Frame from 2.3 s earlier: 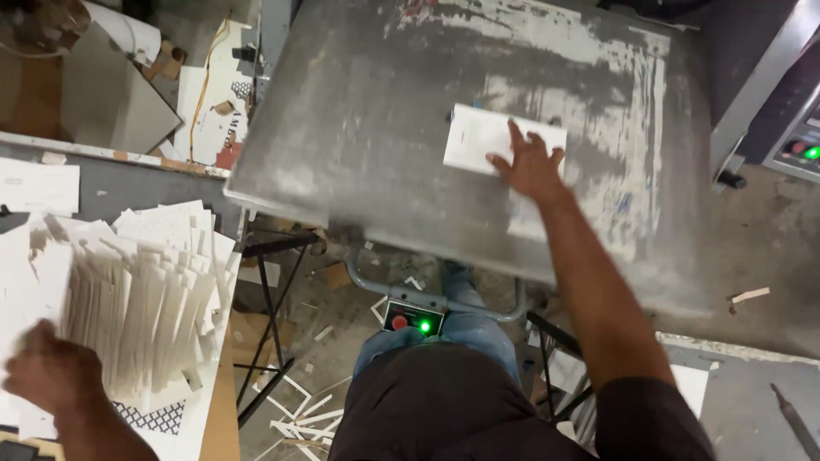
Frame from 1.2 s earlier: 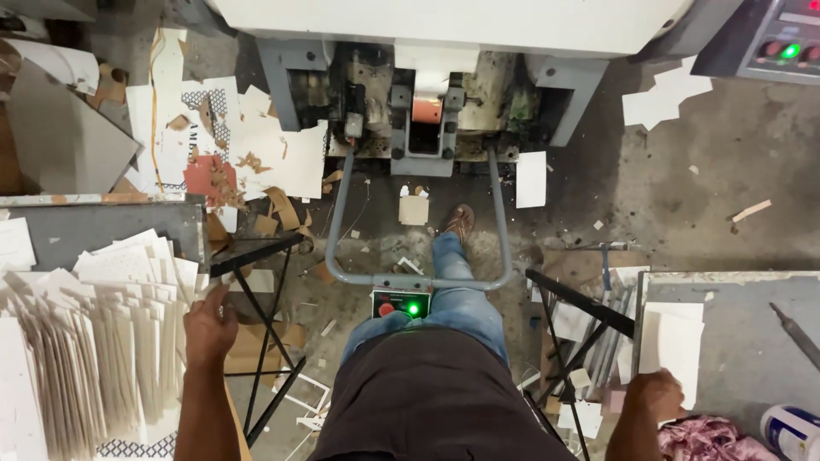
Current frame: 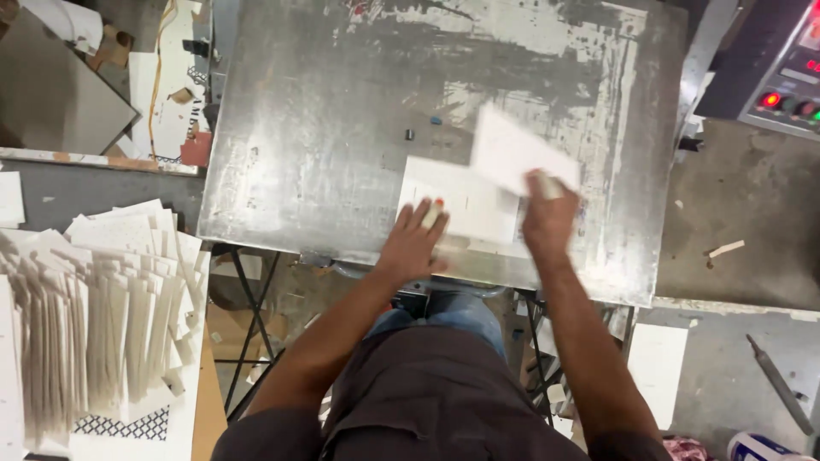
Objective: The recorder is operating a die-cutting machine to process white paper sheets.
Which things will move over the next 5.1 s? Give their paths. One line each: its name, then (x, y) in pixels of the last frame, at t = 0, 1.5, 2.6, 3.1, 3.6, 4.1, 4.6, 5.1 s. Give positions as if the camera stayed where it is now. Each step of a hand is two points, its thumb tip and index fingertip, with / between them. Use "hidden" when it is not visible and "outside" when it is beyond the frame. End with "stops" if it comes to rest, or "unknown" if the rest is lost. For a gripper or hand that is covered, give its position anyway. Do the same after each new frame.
white paper sheet: (459, 201) outside (7, 348) (7, 348) (7, 348) (7, 348) hidden hidden
white paper sheet: (523, 156) (482, 8) hidden (497, 24) (443, 206) (377, 254) (67, 258) outside
white paper sheet: (656, 371) (656, 371) (655, 372) (799, 252) (494, 166) (458, 160) (455, 157) (495, 13)
left hand: (449, 265)/(443, 214) (47, 396)/outside (244, 268)/(248, 247) (437, 172)/(456, 153) (438, 271)/(438, 224) (340, 283)/(365, 263) (32, 348)/(43, 332) (37, 368)/(29, 360)
right hand: (537, 190)/(528, 175) (527, 71)/(546, 40) (673, 392)/(667, 406) (767, 307)/(774, 295) (508, 197)/(498, 177) (467, 195)/(456, 177) (438, 188)/(451, 154) (537, 90)/(560, 56)

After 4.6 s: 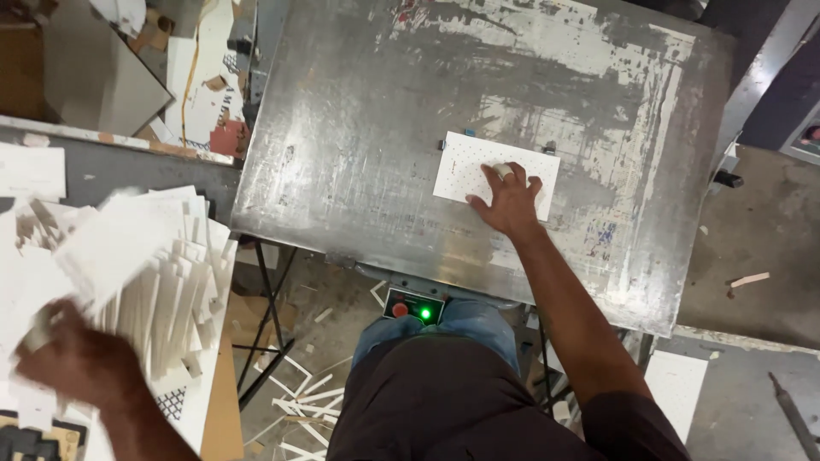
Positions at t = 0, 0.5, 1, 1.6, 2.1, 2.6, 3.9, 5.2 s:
white paper sheet: (115, 250) (29, 316) (51, 316) (51, 316) (51, 316) (51, 316) hidden hidden
white paper sheet: (496, 175) (564, 41) (564, 41) (564, 41) (564, 41) (490, 203) (32, 317) (45, 321)
white paper sheet: (674, 391) (674, 391) (674, 391) (660, 409) (804, 328) (582, 181) (517, 105) hidden
white paper sheet: hidden hidden hidden hidden (707, 404) (707, 404) (707, 404) (668, 413)
left hand: (73, 331)/(84, 316) (70, 346)/(64, 337) (174, 303)/(171, 286) (279, 266)/(283, 247) (459, 207)/(483, 192) (474, 269)/(474, 223) (74, 377)/(54, 363) (280, 256)/(286, 240)
right hand: (471, 201)/(486, 168) (587, 114)/(616, 81) (629, 364)/(690, 375) (661, 425)/(662, 437) (766, 373)/(770, 364) (582, 220)/(576, 200) (500, 123)/(514, 104) (692, 424)/(689, 432)

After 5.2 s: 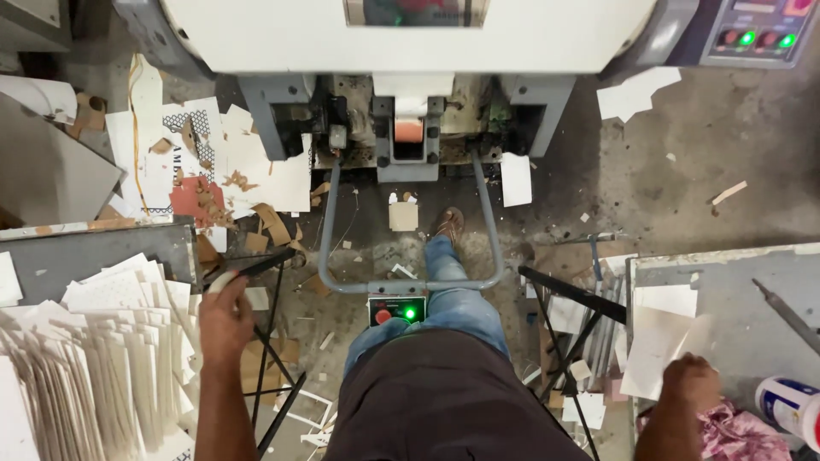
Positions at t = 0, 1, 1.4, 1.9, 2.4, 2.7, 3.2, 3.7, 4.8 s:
white paper sheet: hidden (424, 210) (381, 270) (78, 332) (10, 404) outside hidden hidden hidden
white paper sheet: (664, 352) (463, 171) (429, 162) (429, 167) (419, 33) hidden hidden hidden (406, 243)
white paper sheet: hidden (647, 335) (647, 335) (647, 335) (647, 335) (647, 335) (661, 344) (661, 329) (445, 168)
left hand: (243, 296)/(246, 278) (427, 270)/(422, 227) (352, 306)/(364, 278) (62, 396)/(69, 388) outside/(27, 456) (68, 416)/(55, 400) (207, 311)/(211, 296) (261, 275)/(265, 256) (397, 290)/(399, 258)
right hand: (687, 358)/(686, 366) (474, 192)/(463, 174) (436, 193)/(424, 174) (423, 197)/(426, 171) (459, 74)/(468, 43) (580, 161)/(609, 132) (608, 357)/(646, 356) (641, 350)/(653, 360) (453, 196)/(441, 178)

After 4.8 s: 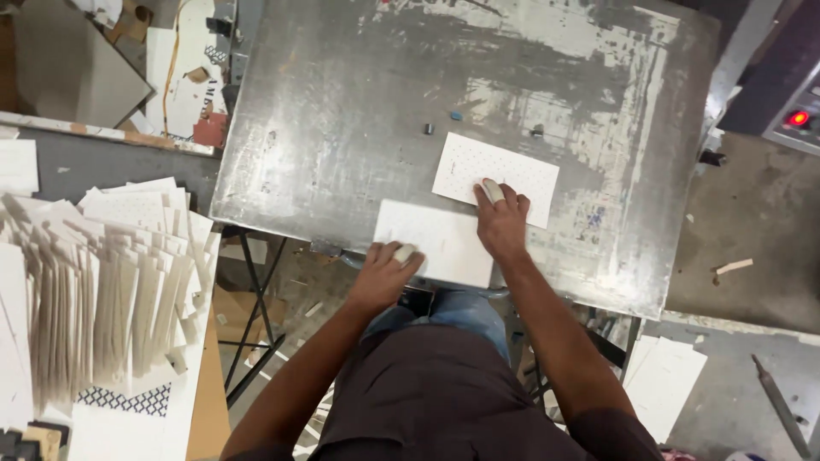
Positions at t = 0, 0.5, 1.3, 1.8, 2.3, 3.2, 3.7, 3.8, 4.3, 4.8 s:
white paper sheet: (433, 243) (316, 256) outside outside hidden hidden hidden hidden hidden hidden
white paper sheet: (496, 179) (476, 168) hidden hidden hidden (488, 161) (418, 254) (406, 259) (249, 218) outside
white paper sheet: (666, 384) (666, 384) (666, 384) (666, 384) (636, 391) (645, 172) (479, 166) (478, 162) (474, 169) (517, 24)
left hand: (409, 286)/(419, 256) (281, 288)/(299, 262) (19, 371)/(9, 356) (86, 319)/(82, 299) (209, 236)/(215, 220) (472, 222)/(471, 178) (386, 296)/(404, 265) (380, 290)/(393, 266) (216, 252)/(233, 238) outside
right hand: (486, 208)/(479, 187) (471, 199)/(464, 176) (549, 39)/(572, 3) (589, 322)/(643, 332) (637, 424)/(637, 425) (635, 211)/(637, 198) (473, 199)/(466, 179) (473, 196)/(466, 176) (453, 197)/(463, 174) (574, 105)/(591, 90)

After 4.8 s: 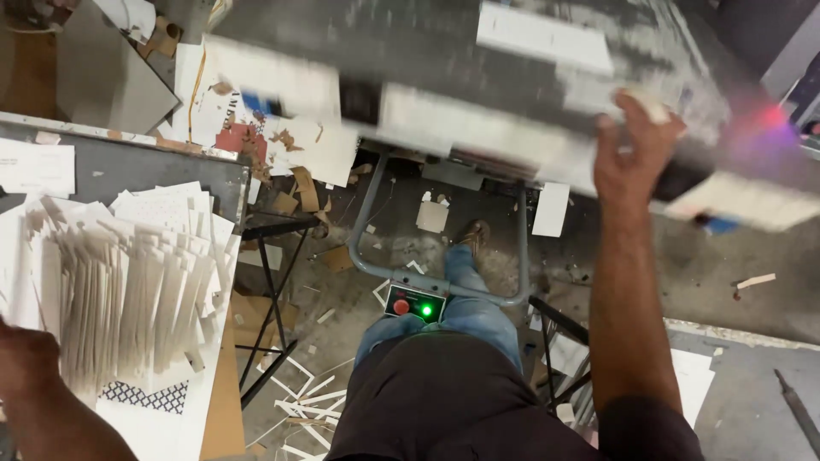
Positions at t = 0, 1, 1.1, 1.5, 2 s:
white paper sheet: (13, 282) (52, 313) (52, 313) hidden hidden
white paper sheet: (545, 38) hidden hidden hidden (499, 179)
white paper sheet: (692, 384) (666, 398) (673, 415) (788, 375) (642, 166)
left hand: (33, 340)/(3, 310) (251, 264)/(256, 240) (267, 253)/(272, 231) (392, 201)/(414, 186) (482, 244)/(484, 201)
right hand: (602, 116)/(620, 102) (655, 435)/(656, 441) (683, 446)/(689, 455) (775, 422)/(766, 426) (652, 210)/(663, 210)

